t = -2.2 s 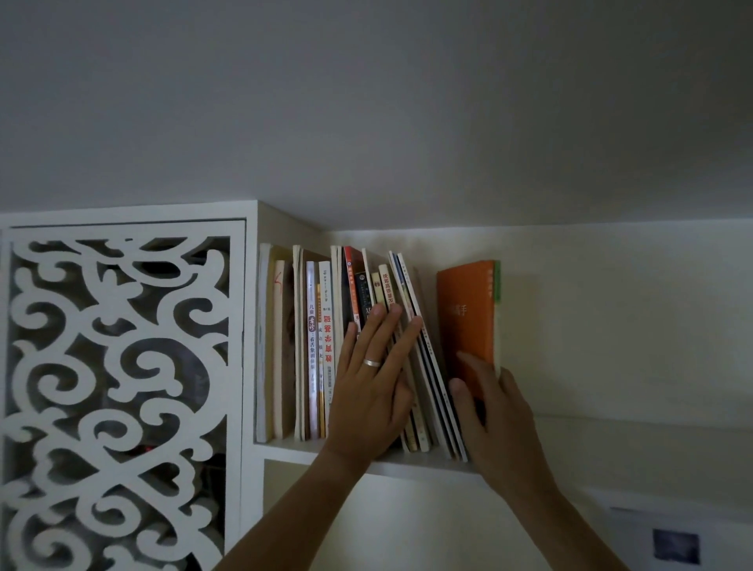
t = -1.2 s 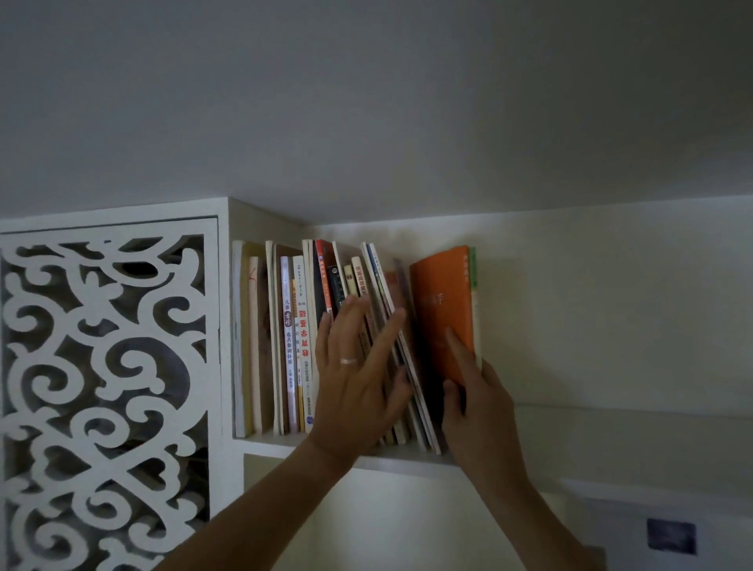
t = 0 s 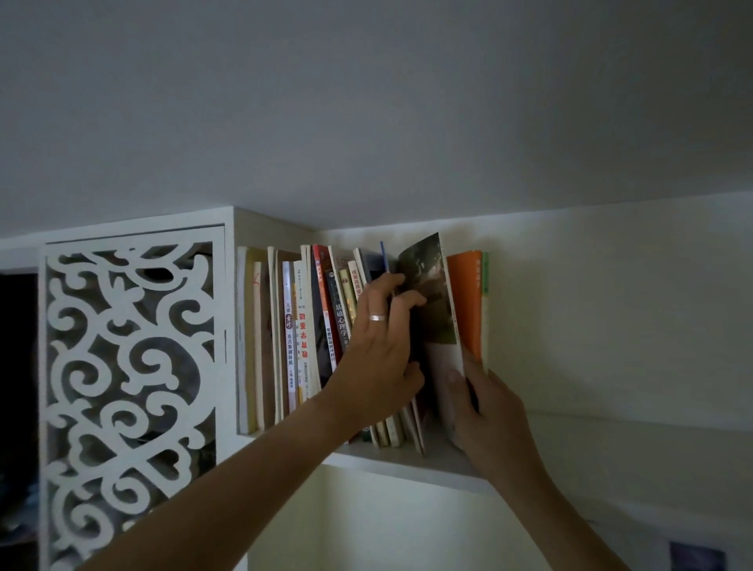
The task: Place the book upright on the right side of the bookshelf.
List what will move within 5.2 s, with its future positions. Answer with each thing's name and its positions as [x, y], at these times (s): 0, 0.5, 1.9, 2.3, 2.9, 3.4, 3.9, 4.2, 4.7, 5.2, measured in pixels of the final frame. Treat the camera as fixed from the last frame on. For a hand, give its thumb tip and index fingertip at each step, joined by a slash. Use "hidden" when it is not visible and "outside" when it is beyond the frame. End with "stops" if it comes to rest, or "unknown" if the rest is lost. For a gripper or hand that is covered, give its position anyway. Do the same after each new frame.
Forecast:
orange book bunched with neighboring pale books: [469, 316] [500, 316] [496, 321] [497, 320] [505, 309] [525, 313] [504, 303] [421, 318] [424, 335] [420, 325]
bunch of thin illustrated magazines: [433, 330] [476, 321] [466, 320] [467, 317] [490, 312] [510, 307] [487, 303] [410, 312] [414, 342] [409, 317]
white magazine with orange and black picture: [367, 266] [367, 266] [394, 344] [374, 304] [429, 344] [442, 342] [465, 304] [397, 303] [394, 314] [400, 301]
left hand: [420, 362]/[423, 308] [405, 381]/[405, 330] [372, 368]/[396, 352] [346, 265]/[333, 252] [371, 310]/[361, 302] [398, 312]/[384, 294] [515, 340]/[481, 306] [427, 313]/[433, 312] [422, 328]/[421, 317] [420, 343]/[406, 320]
right hand: [450, 375]/[452, 337] [450, 393]/[489, 325] [445, 393]/[458, 334] [450, 389]/[453, 347] [492, 381]/[458, 364] [469, 381]/[486, 333] [460, 407]/[487, 346] [404, 388]/[445, 319] [426, 375]/[431, 358] [440, 379]/[440, 371]

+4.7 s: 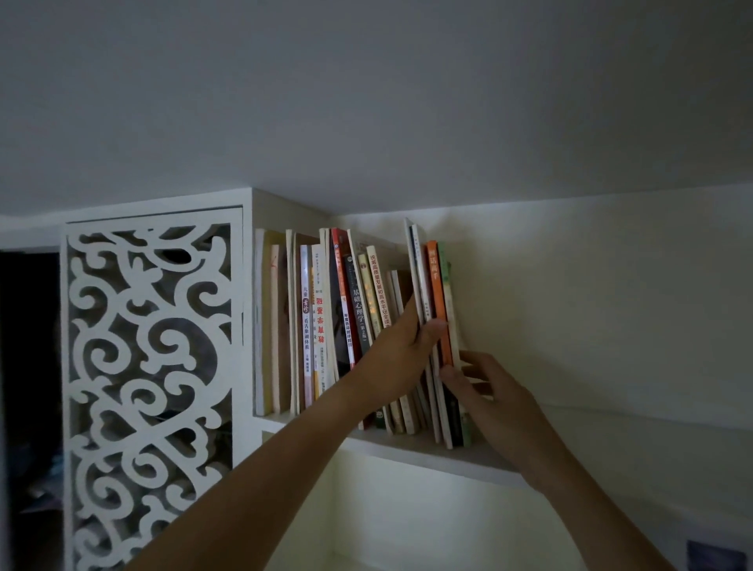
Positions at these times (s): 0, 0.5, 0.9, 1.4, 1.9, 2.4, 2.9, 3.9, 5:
orange book bunched with neighboring pale books: [444, 324] [440, 313] [432, 313] [432, 330] [419, 323] [382, 291] [392, 337] [408, 333] [416, 333]
bunch of thin illustrated magazines: [433, 330] [429, 305] [416, 304] [407, 320] [280, 332] [97, 332] [122, 335] [182, 336] [210, 358]
white magazine with orange and black picture: [419, 300] [421, 287] [409, 287] [397, 301] [238, 289] [31, 283] [61, 282] [130, 274] [179, 285]
thin blue booklet with white spine: [361, 300] [361, 300] [361, 300] [361, 300] [355, 289] [348, 278] [342, 268] [360, 264] [372, 260]
left hand: [443, 316]/[440, 305] [440, 331]/[426, 307] [437, 335]/[402, 291] [407, 335]/[381, 274] [289, 350]/[278, 259] [92, 359]/[127, 254] [117, 351]/[120, 257] [157, 318]/[164, 252] [204, 347]/[222, 287]
right hand: [446, 364]/[450, 347] [459, 368]/[458, 360] [451, 369]/[455, 366] [441, 362]/[450, 368] [424, 357]/[443, 350] [315, 315]/[370, 279] [261, 311]/[346, 277] [291, 313]/[344, 269] [298, 312]/[355, 270]

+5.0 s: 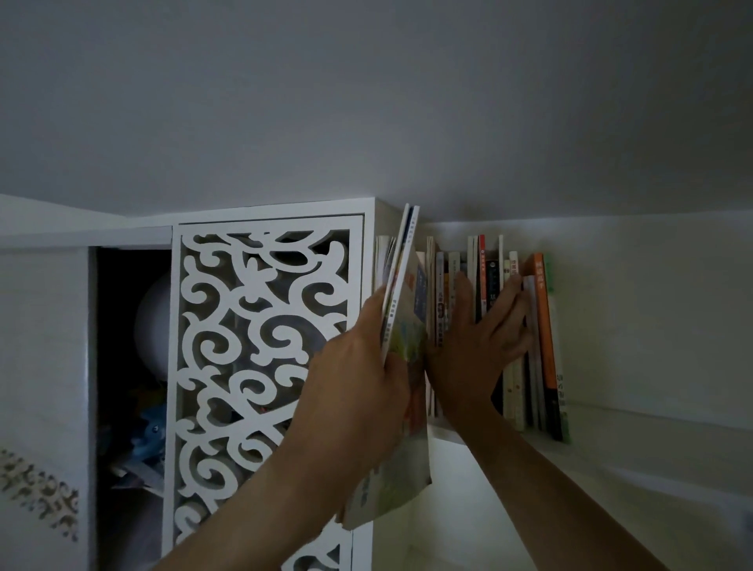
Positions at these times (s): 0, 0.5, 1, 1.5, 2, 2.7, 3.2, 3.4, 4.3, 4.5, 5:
bunch of thin illustrated magazines: [402, 353] [388, 345] [407, 321] [405, 305] [407, 307] [409, 320] stops
white magazine with orange and black picture: [391, 288] [356, 286] [383, 268] [396, 289] [403, 294] [402, 319] [402, 319] [402, 319] hidden hidden hidden
yellow Chinese textbook: [382, 259] [382, 259] [382, 259] [382, 259] [382, 259] [389, 312] [400, 313] [396, 314] [380, 340] [410, 341] [384, 349]
left hand: [392, 344]/[401, 291] [352, 330]/[360, 290] [382, 308]/[394, 294] [413, 319]/[389, 285] [417, 309]/[406, 294] [379, 302]/[360, 270] [390, 317]/[380, 318] [390, 315]/[382, 321] [402, 323]/[387, 294] [406, 327]/[402, 289] [343, 309]/[379, 316]
right hand: [418, 314]/[473, 277] [410, 320]/[470, 278] [408, 324]/[470, 278] [422, 331]/[469, 282] [423, 318]/[470, 282] [412, 334]/[469, 283] [412, 324]/[469, 283] [417, 312]/[461, 284] [409, 318]/[442, 287] [426, 306]/[418, 312] [414, 324]/[418, 328]

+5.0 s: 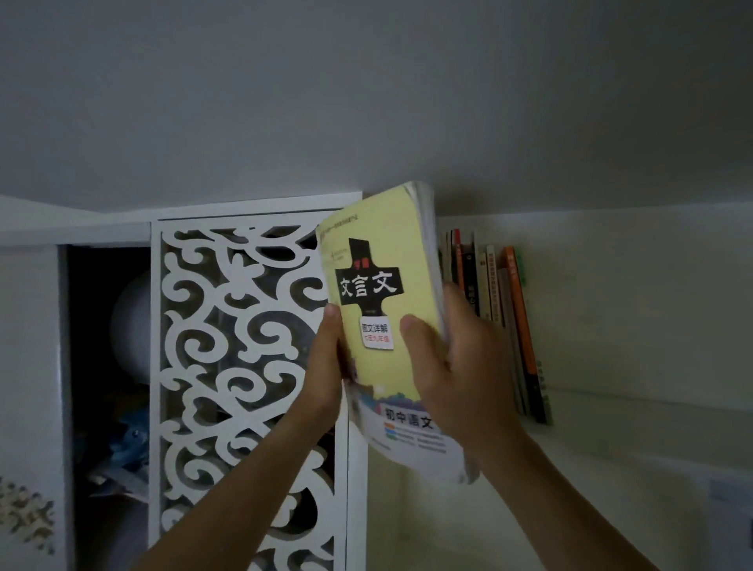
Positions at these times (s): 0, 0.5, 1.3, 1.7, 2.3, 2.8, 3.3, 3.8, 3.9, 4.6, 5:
bunch of thin illustrated magazines: [403, 310] [403, 310] [382, 286] [391, 280] [390, 273] [404, 303] [404, 303] [400, 298] [402, 298] [396, 304] [394, 311]
white magazine with orange and black picture: hidden hidden [382, 274] [389, 268] [387, 264] [387, 306] [387, 306] [391, 276] [389, 276] [390, 295] [386, 297]
yellow Chinese textbook: [391, 332] [364, 350] [298, 332] [335, 321] [342, 323] [375, 312] [396, 302] [381, 299] [379, 299] [374, 304] [369, 306]
left hand: [334, 302]/[369, 309] [336, 353]/[331, 337] [275, 333]/[278, 316] [312, 319]/[324, 292] [312, 326]/[326, 306] [367, 320]/[372, 300] [393, 293]/[412, 292] [404, 317]/[392, 284] [403, 328]/[381, 289] [386, 315]/[393, 304] [390, 328]/[391, 321]
right hand: [408, 314]/[411, 318] [414, 320]/[414, 321] [383, 330]/[382, 294] [384, 316]/[390, 283] [382, 341]/[392, 283] [446, 319]/[444, 295] [511, 324]/[529, 310] stops

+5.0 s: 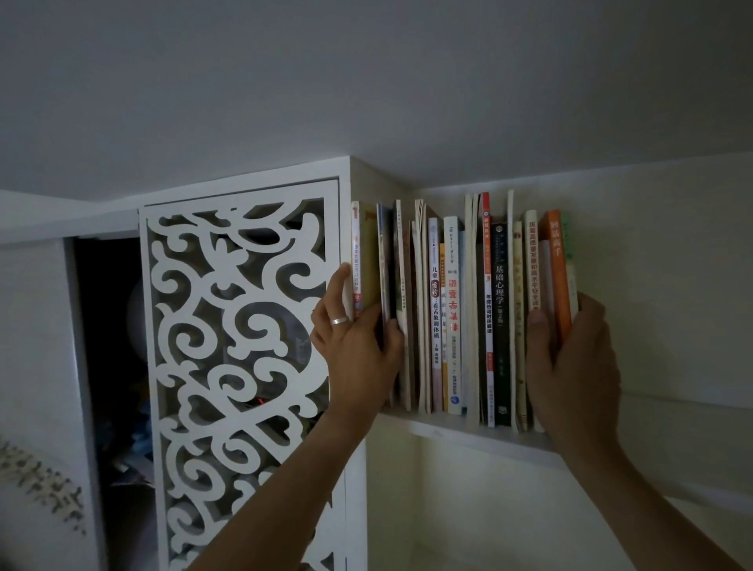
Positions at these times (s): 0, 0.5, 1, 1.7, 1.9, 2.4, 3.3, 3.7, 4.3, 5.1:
orange book bunched with neighboring pale books: [562, 306] [559, 307] [559, 305] [558, 305] [557, 304] [557, 306] [555, 306] [553, 308] [555, 308] [543, 306]
bunch of thin illustrated magazines: [391, 300] [373, 294] [379, 222] stops
white magazine with orange and black picture: [382, 283] [366, 276] stops
yellow Chinese textbook: [361, 294] [365, 222] stops
pink salad cookbook: [408, 306] [408, 306] [408, 306] [408, 306] [408, 306] [396, 313] [408, 296] [396, 291] [408, 336] hidden
left hand: [390, 320]/[391, 311] [393, 314]/[352, 277] [390, 321]/[376, 275] [410, 331]/[381, 285] [404, 333]/[381, 296] [412, 254]/[393, 209] [371, 249]/[360, 259] [373, 265]/[375, 302] [391, 265]/[386, 276] [328, 271]/[317, 268]
right hand: [537, 314]/[563, 296] [532, 314]/[559, 297] [532, 319]/[557, 297] [518, 323]/[561, 293] [516, 324]/[556, 296] [519, 322]/[559, 296] [518, 323]/[559, 295] [518, 321]/[558, 297] [519, 321]/[559, 297] [509, 321]/[552, 295]

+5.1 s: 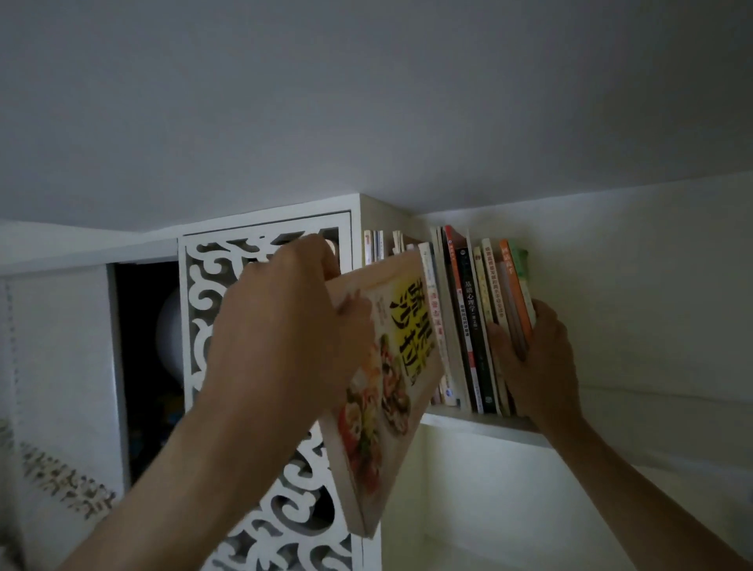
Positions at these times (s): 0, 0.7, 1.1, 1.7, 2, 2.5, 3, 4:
orange book bunched with neighboring pale books: [521, 312] [541, 305] [545, 307] [555, 303] [591, 303] [612, 300] [586, 295] [534, 311]
pink salad cookbook: [382, 383] [489, 302] [505, 295] [520, 298] [533, 301] [516, 319] [501, 320] [486, 316]
left hand: [350, 288]/[343, 286] [446, 280]/[427, 281] [461, 291]/[443, 295] [467, 291]/[450, 298] [485, 305]/[470, 313] [515, 361]/[490, 344] [524, 351]/[485, 322] [500, 353]/[474, 309]
right hand: [493, 325]/[530, 303] [503, 345]/[511, 290] [503, 344]/[516, 288] [514, 345]/[527, 287] [547, 349]/[561, 285] [562, 352]/[578, 288] [546, 342]/[559, 284] [497, 346]/[544, 298]

